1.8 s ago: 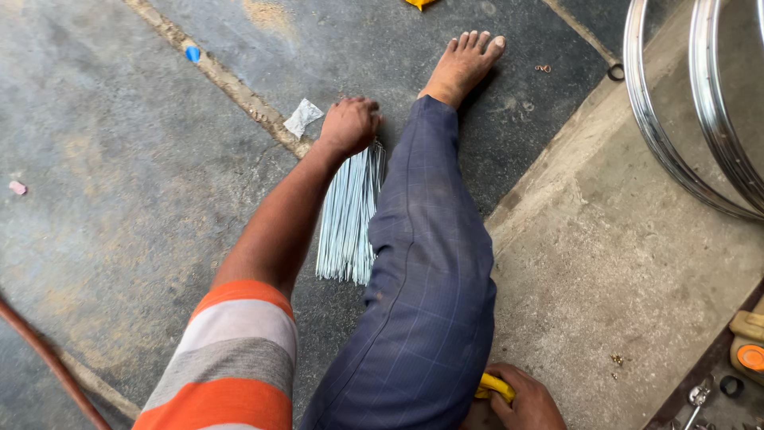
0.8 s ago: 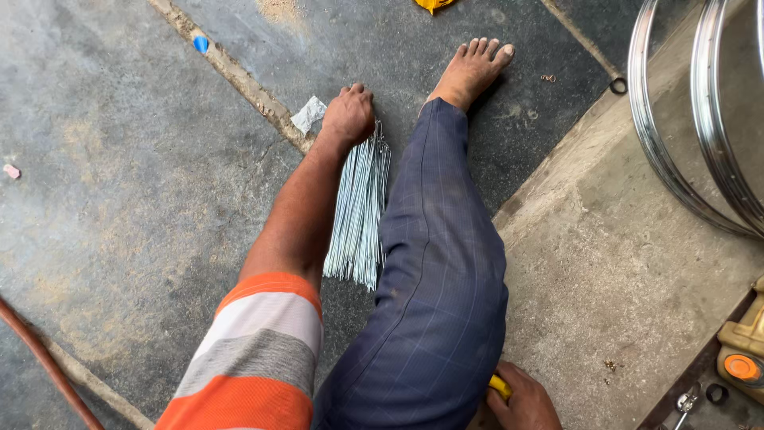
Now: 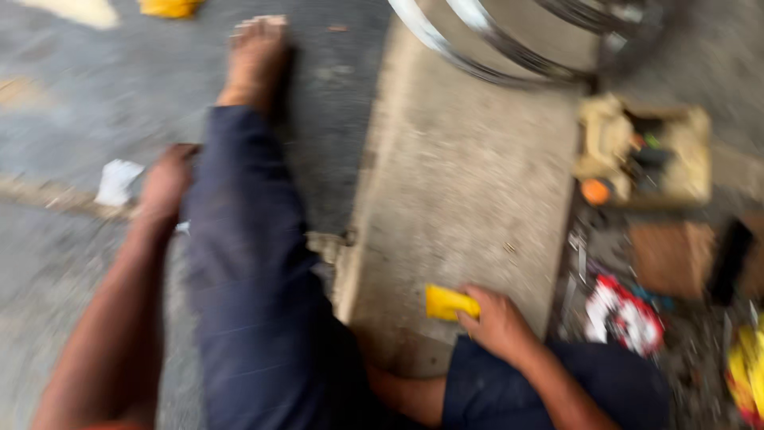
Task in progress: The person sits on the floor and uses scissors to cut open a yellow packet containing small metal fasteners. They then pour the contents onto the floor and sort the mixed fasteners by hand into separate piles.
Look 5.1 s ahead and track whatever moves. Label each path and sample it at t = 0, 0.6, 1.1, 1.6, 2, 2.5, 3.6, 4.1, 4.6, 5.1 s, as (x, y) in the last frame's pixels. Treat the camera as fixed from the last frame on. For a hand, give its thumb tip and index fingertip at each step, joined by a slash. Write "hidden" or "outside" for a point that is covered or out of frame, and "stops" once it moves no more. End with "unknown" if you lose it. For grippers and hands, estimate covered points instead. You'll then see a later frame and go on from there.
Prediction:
small yellow packet: (451, 303) (502, 248) (471, 271) (448, 278) (463, 276) (452, 267) (409, 247) (393, 243) (422, 276) (411, 270)
brass-handled scissors: hidden (695, 153) (695, 153) (695, 153) (670, 133) (739, 128) (460, 241) (476, 254) (473, 233) (495, 253)
bundle of steel spokes: (248, 265) (273, 258) stops
left hand: (188, 159)/(196, 145) (436, 241)/(441, 206) (465, 255)/(467, 259) (449, 254)/(452, 258) (471, 266)/(471, 260) (458, 247)/(460, 251) (400, 238)/(414, 218) (393, 233)/(393, 221) (424, 269)/(427, 252) (413, 260)/(420, 253)
right hand: (460, 313)/(459, 288) (519, 248)/(517, 225) (495, 253)/(498, 238) (513, 246)/(515, 234) (643, 135)/(650, 123) (699, 133)/(716, 129) (451, 285)/(471, 257) (461, 301)/(471, 280) (452, 269)/(461, 245) (471, 290)/(487, 266)

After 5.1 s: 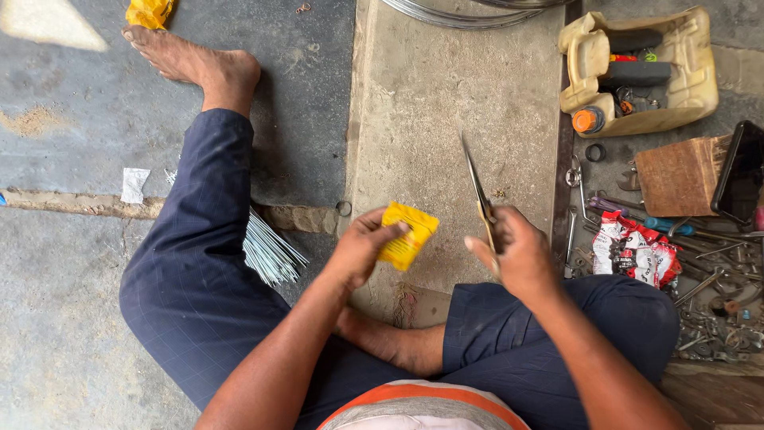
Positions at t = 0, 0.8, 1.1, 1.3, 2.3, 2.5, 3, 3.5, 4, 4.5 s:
small yellow packet: (405, 235) (401, 239) (400, 239) (411, 245) (417, 266) (418, 265) (416, 250) (395, 255) stops
brass-handled scissors: (483, 205) (442, 256) (446, 257) (441, 255) (440, 250) (463, 230) (440, 236) stops
left hand: (405, 226)/(411, 217) (401, 235)/(404, 228) (400, 231)/(404, 227) (406, 239)/(409, 233) (421, 254)/(424, 255) (420, 253)/(418, 254) (404, 236)/(402, 223) (398, 236)/(397, 224) (398, 240)/(397, 225) (393, 226)/(391, 210)
right hand: (466, 246)/(481, 219) (438, 314)/(452, 262) (442, 298)/(461, 270) (435, 301)/(454, 260) (440, 279)/(452, 260) (457, 267)/(478, 242) (522, 239)/(529, 214) (463, 248)/(463, 221) (511, 246)/(511, 218) (549, 223)/(552, 196)

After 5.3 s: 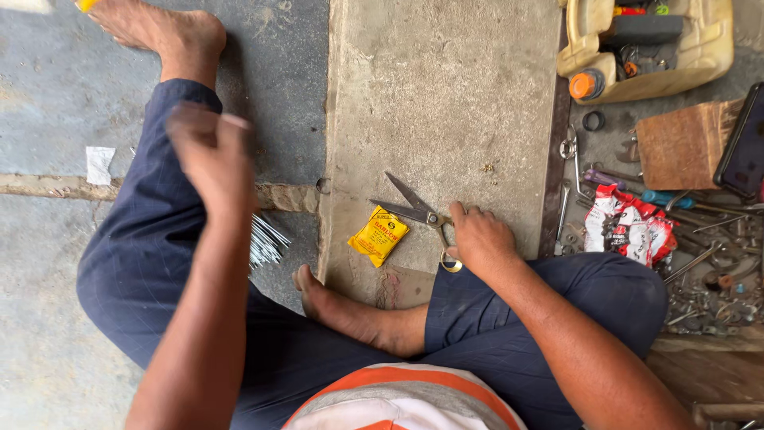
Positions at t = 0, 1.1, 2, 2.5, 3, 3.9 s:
small yellow packet: (378, 235) (403, 235) (406, 231) (407, 228) (419, 186) (302, 165)
brass-handled scissors: (431, 219) (431, 219) (431, 219) (431, 219) (431, 219) (479, 195)
thin yellow packet strip: (86, 5) (65, 10) stops
clear pouch of brass washers: hidden hidden hidden (422, 199) (441, 153) (451, 153)
left hand: (241, 123)/(226, 112) (395, 242)/(402, 224) (389, 243)/(398, 226) (398, 240)/(401, 219) (410, 201)/(400, 169) (291, 186)/(277, 165)
right hand: (451, 256)/(459, 212) (406, 245)/(405, 223) (407, 240)/(408, 219) (433, 199)/(437, 200) (460, 172)/(464, 155) (466, 210)/(475, 188)

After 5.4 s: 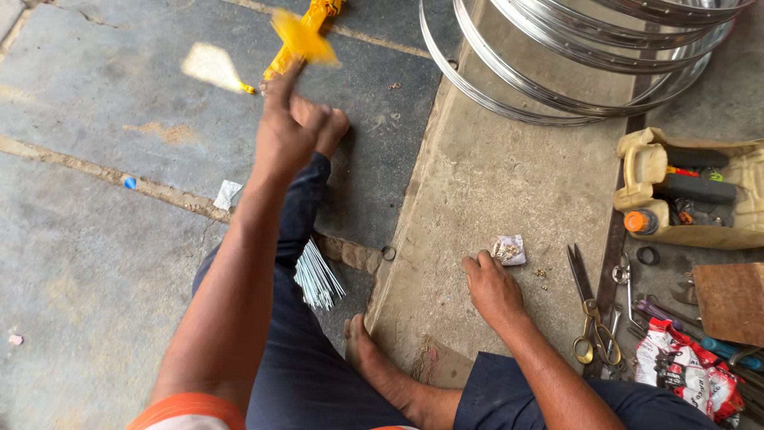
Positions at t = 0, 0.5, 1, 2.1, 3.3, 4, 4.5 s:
clear pouch for silver spoke nipples: hidden (483, 288) (478, 290) (469, 285) (468, 284) (469, 274) (477, 280)
left hand: (320, 106)/(297, 69) (472, 286)/(476, 281) (472, 298)/(475, 287) (458, 271)/(457, 274) (457, 276)/(462, 275) (451, 269)/(450, 272) (458, 272)/(468, 274)
right hand: (470, 277)/(467, 258) (493, 283)/(488, 279) (490, 282)/(488, 286) (479, 289)/(480, 288) (477, 286)/(482, 288) (476, 292)/(483, 271) (487, 284)/(487, 282)

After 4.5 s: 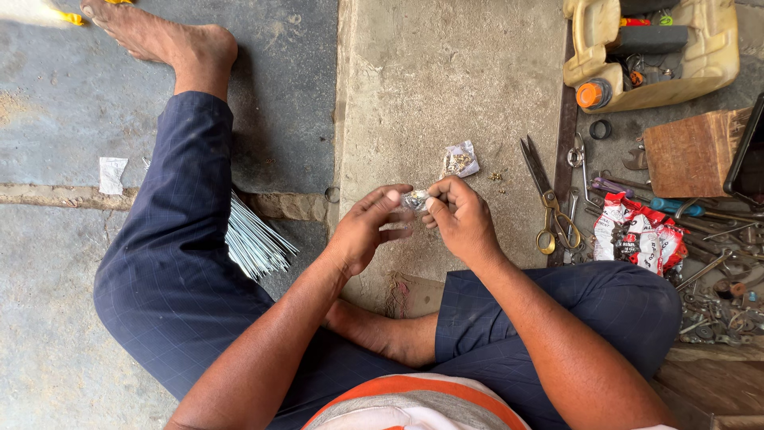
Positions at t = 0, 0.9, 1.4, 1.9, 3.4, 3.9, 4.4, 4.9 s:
clear pouch for silver spoke nipples: (415, 201) (413, 211) (408, 215) (408, 206) (415, 216) (411, 221) (409, 222) (405, 219)
left hand: (393, 197)/(406, 195) (399, 203)/(403, 204) (400, 200)/(403, 203) (409, 215)/(407, 204) (390, 216)/(406, 183) (407, 220)/(411, 205) (413, 220)/(413, 215) (410, 222)/(409, 225)
right hand: (428, 201)/(428, 198) (430, 198)/(430, 198) (422, 204)/(422, 196) (423, 206)/(424, 203) (425, 216)/(427, 214) (428, 213)/(428, 213) (422, 217)/(424, 215) (418, 219)/(428, 218)

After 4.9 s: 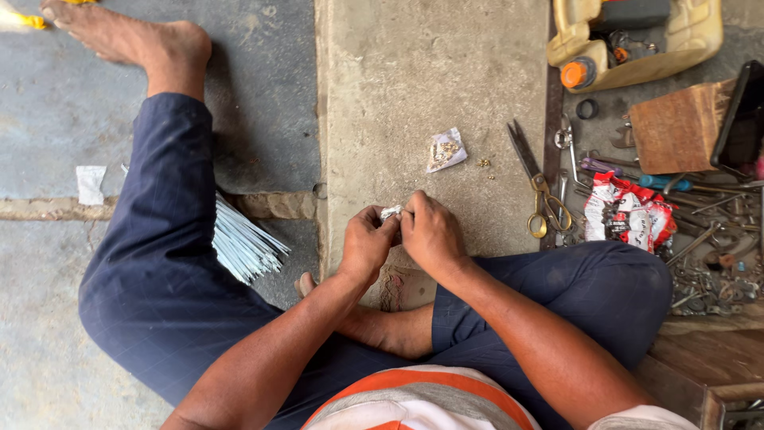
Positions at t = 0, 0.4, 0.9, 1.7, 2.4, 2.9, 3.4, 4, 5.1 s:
clear pouch for silver spoke nipples: (390, 214) (393, 212) (393, 216) (404, 199) (414, 188) (416, 185) (419, 183) (417, 188) (254, 166)
left hand: (396, 216)/(396, 220) (399, 216)/(397, 221) (398, 219)/(397, 221) (403, 204)/(395, 194) (407, 200)/(405, 172) (407, 205)/(410, 172) (408, 192)/(413, 171) (397, 188)/(402, 177) (256, 186)/(263, 195)
right hand: (403, 213)/(413, 212) (407, 212)/(416, 211) (406, 212)/(415, 214) (465, 242)/(455, 233) (438, 235)/(439, 215) (427, 202)/(432, 180) (434, 192)/(437, 187) (436, 189)/(439, 185) (454, 144)/(453, 136)

